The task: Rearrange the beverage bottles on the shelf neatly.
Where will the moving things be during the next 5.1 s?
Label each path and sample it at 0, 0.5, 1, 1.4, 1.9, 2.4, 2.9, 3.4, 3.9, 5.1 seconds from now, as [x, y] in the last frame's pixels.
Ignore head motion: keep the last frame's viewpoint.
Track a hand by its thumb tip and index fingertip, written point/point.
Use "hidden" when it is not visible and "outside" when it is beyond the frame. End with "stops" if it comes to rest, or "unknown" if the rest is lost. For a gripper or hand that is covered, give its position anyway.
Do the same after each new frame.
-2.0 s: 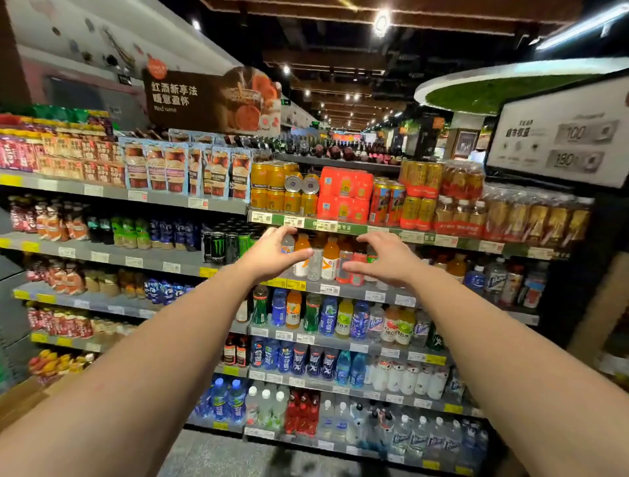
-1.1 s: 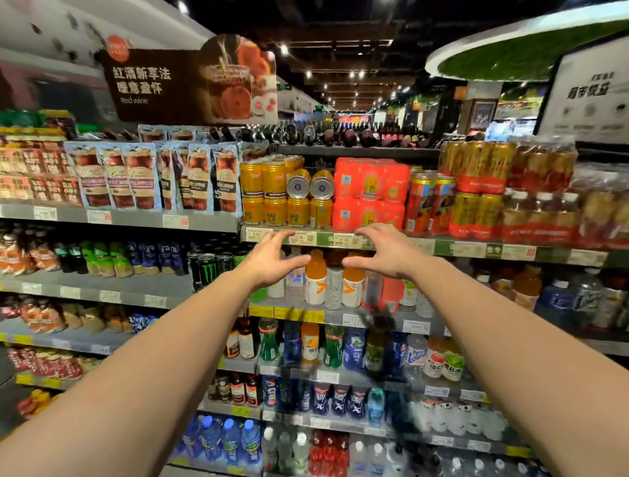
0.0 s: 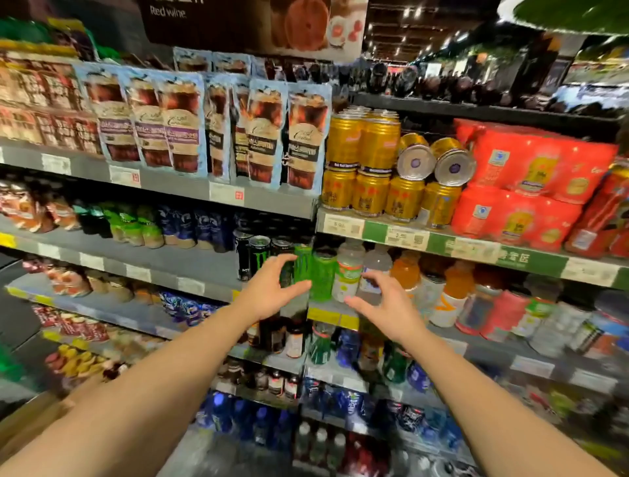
clear bottle with green label: [348, 270] [348, 270] [348, 270] [345, 278] [347, 276] [348, 280] [340, 280] [337, 281] [314, 296] [247, 289]
pink can: [504, 314] [504, 314] [504, 314] [504, 314] [504, 314] [504, 314] [504, 306] [503, 310] [458, 312] [346, 277]
left hand: [309, 282]/[295, 255] [332, 294]/[320, 274] [359, 280]/[344, 257] [362, 265]/[341, 264] [365, 274]/[345, 259] [373, 286]/[362, 267] [371, 285]/[349, 265] [373, 293]/[346, 273] [341, 288]/[314, 284] [251, 282]/[249, 275]
right hand: [346, 298]/[360, 274] [350, 284]/[371, 272] [367, 289]/[387, 283] [376, 283]/[389, 276] [410, 283]/[429, 275] [446, 285]/[467, 280] [501, 303]/[513, 301] [490, 310]/[512, 307] [449, 309]/[473, 297] [332, 273]/[354, 274]

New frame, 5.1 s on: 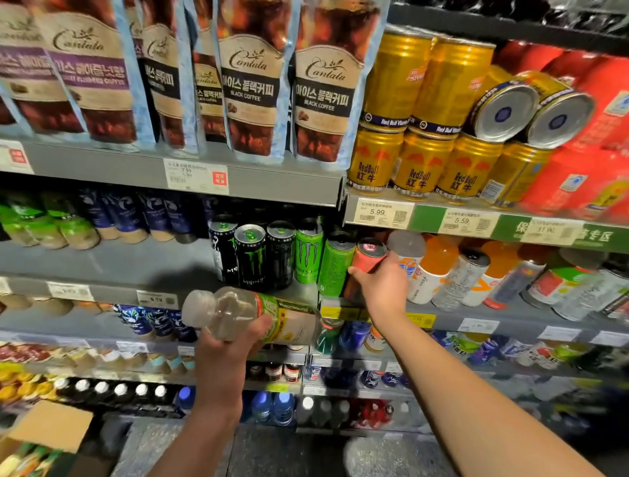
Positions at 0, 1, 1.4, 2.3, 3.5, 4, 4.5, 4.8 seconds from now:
clear bottle with green label: [252, 317] [556, 322] [590, 296] [551, 276] stops
silver can: [460, 278] [460, 278] [461, 269] [468, 273] [388, 294] [391, 287] [372, 288] [360, 294]
orange drink bottle with white label: [431, 269] [431, 269] [431, 269] [431, 269] [433, 267] [461, 273] stops
left hand: [270, 323]/[259, 306] [522, 298]/[486, 279] [488, 274]/[457, 252] [500, 281]/[468, 257] [409, 289]/[363, 276] [404, 285]/[375, 268] [392, 286]/[353, 269] [381, 294]/[343, 274]
right hand: [351, 266]/[378, 263] [543, 336]/[557, 306] [577, 303]/[596, 289] [540, 276]/[567, 271] [424, 263]/[432, 267] [452, 263]/[481, 262] [399, 257]/[415, 254] [392, 251]/[404, 263]

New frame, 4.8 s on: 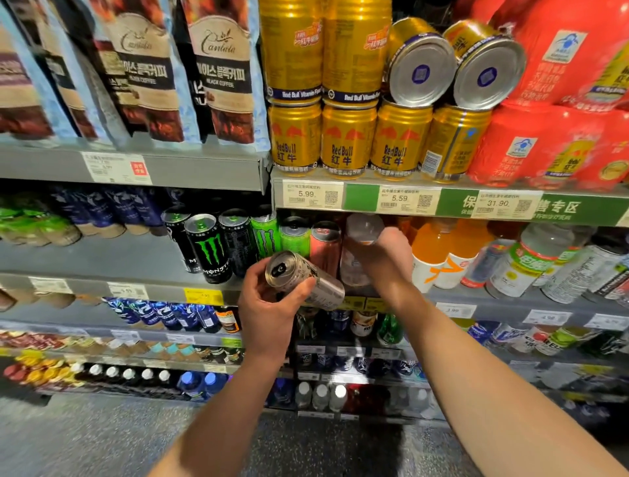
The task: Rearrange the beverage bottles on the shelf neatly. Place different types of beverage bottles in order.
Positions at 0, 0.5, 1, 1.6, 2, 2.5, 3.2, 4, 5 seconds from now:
silver can: [305, 280] [332, 272] [357, 244] [349, 249] stops
clear bottle with blue and orange label: [361, 248] [420, 262] [491, 291] [523, 301] [570, 329] outside outside outside [612, 267]
silver can: [584, 269] [584, 269] [584, 269] [584, 269] [584, 269] [584, 269] [593, 265] [609, 288] [447, 288]
left hand: [312, 280]/[280, 260] [354, 271]/[317, 258] [388, 246]/[352, 233] [378, 244]/[342, 231] [379, 251]/[344, 241] [538, 287]/[523, 269] [627, 276]/[611, 256] outside/[607, 272] [460, 283]/[399, 281]
right hand: [345, 235]/[361, 247] [415, 271]/[451, 251] [500, 301]/[521, 284] [537, 306]/[555, 289] [585, 330]/[607, 322] outside outside outside [601, 259]/outside

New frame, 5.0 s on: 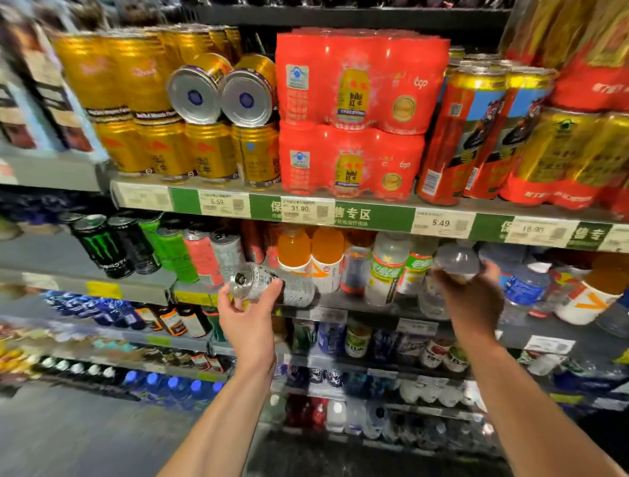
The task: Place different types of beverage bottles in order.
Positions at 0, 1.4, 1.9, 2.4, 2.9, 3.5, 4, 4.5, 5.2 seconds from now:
silver can: [272, 286] [256, 254] [253, 252] [253, 261] stops
orange drink bottle with white label: [326, 261] [326, 261] [326, 261] [326, 261] [326, 261] [326, 261] [322, 251] [304, 266] [290, 273]
red-capped bottle with silver label: [356, 265] [356, 265] [356, 265] [356, 265] [356, 265] [356, 265] [351, 253] [342, 254] [349, 272]
left hand: [277, 281]/[237, 278] [270, 256]/[242, 247] [268, 257]/[241, 251] [290, 256]/[270, 249] [301, 258]/[274, 236] [319, 257]/[300, 239] [336, 261]/[303, 245] [321, 275]/[288, 258] [308, 282]/[279, 265]
right hand: [436, 267]/[474, 265] [365, 253]/[398, 255] [369, 252]/[407, 254] [357, 258]/[381, 253] [341, 258]/[361, 250] [340, 260]/[354, 253] [347, 264]/[362, 255] [332, 260]/[343, 252] [319, 275]/[349, 266]

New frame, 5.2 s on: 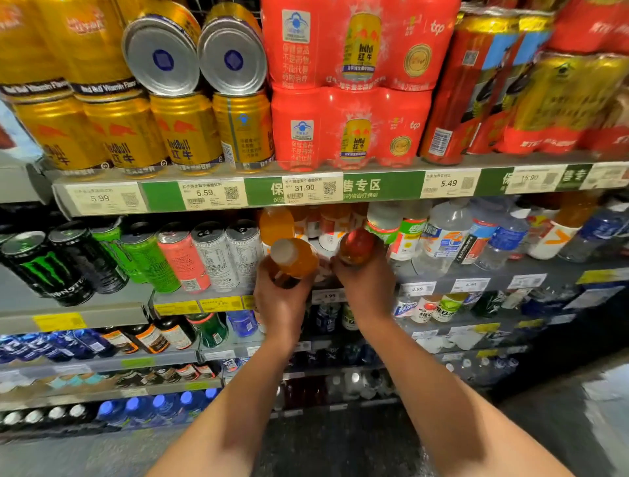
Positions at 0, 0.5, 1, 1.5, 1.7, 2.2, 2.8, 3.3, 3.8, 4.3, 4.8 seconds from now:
orange drink bottle with white label: [292, 260] [317, 231] [306, 244] stops
red-capped bottle with silver label: [357, 249] [455, 263] [557, 262] outside outside outside outside outside [566, 227] [560, 228] [560, 228]
orange drink bottle with white label: [559, 227] [559, 227] [559, 227] [559, 227] [559, 227] [568, 213] [581, 235] [561, 255] [526, 261] [493, 268] [382, 269]
left hand: [318, 266]/[282, 253] [338, 235]/[302, 229] [374, 243]/[340, 249] [556, 255]/[533, 244] [599, 250]/[575, 230] [602, 219]/[571, 210] [620, 238]/[579, 218] [584, 250]/[547, 244] [536, 264]/[512, 253] [508, 266]/[458, 262] [391, 260]/[349, 270]
right hand: [327, 257]/[355, 243] [417, 265]/[450, 251] [504, 269]/[521, 255] [618, 284]/outside outside outside outside outside [553, 221]/[573, 219] [549, 243]/[555, 234] [465, 249]/[479, 242]

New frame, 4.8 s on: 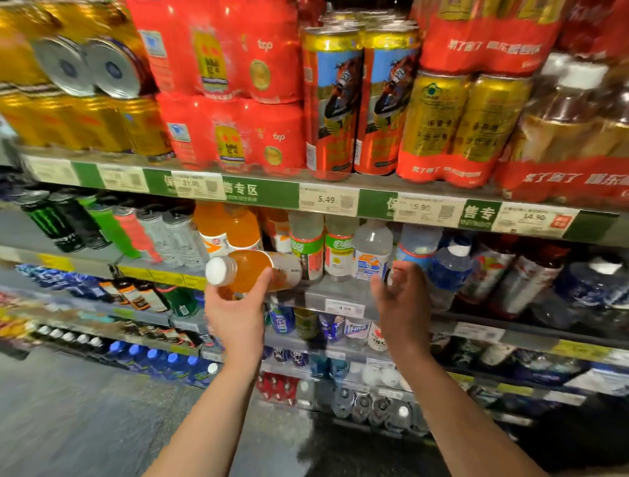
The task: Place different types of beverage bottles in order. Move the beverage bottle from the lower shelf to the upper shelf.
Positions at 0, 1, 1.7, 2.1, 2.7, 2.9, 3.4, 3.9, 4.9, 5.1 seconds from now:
clear bottle with blue and orange label: [371, 253] [374, 254] [428, 296] [550, 350] outside outside outside outside outside outside
orange drink bottle with white label: [255, 271] [269, 238] [273, 245] stops
red-capped bottle with silver label: outside outside outside outside outside outside outside outside [597, 328] [565, 327]
left hand: [265, 265]/[233, 267] [290, 237]/[253, 224] [310, 275]/[305, 268] [439, 318]/[433, 306] outside outside outside outside outside/[601, 327] outside/[560, 331]
right hand: [373, 275]/[388, 270] [351, 258]/[396, 247] [399, 306]/[443, 286] [519, 350]/[581, 347] outside outside outside outside outside outside

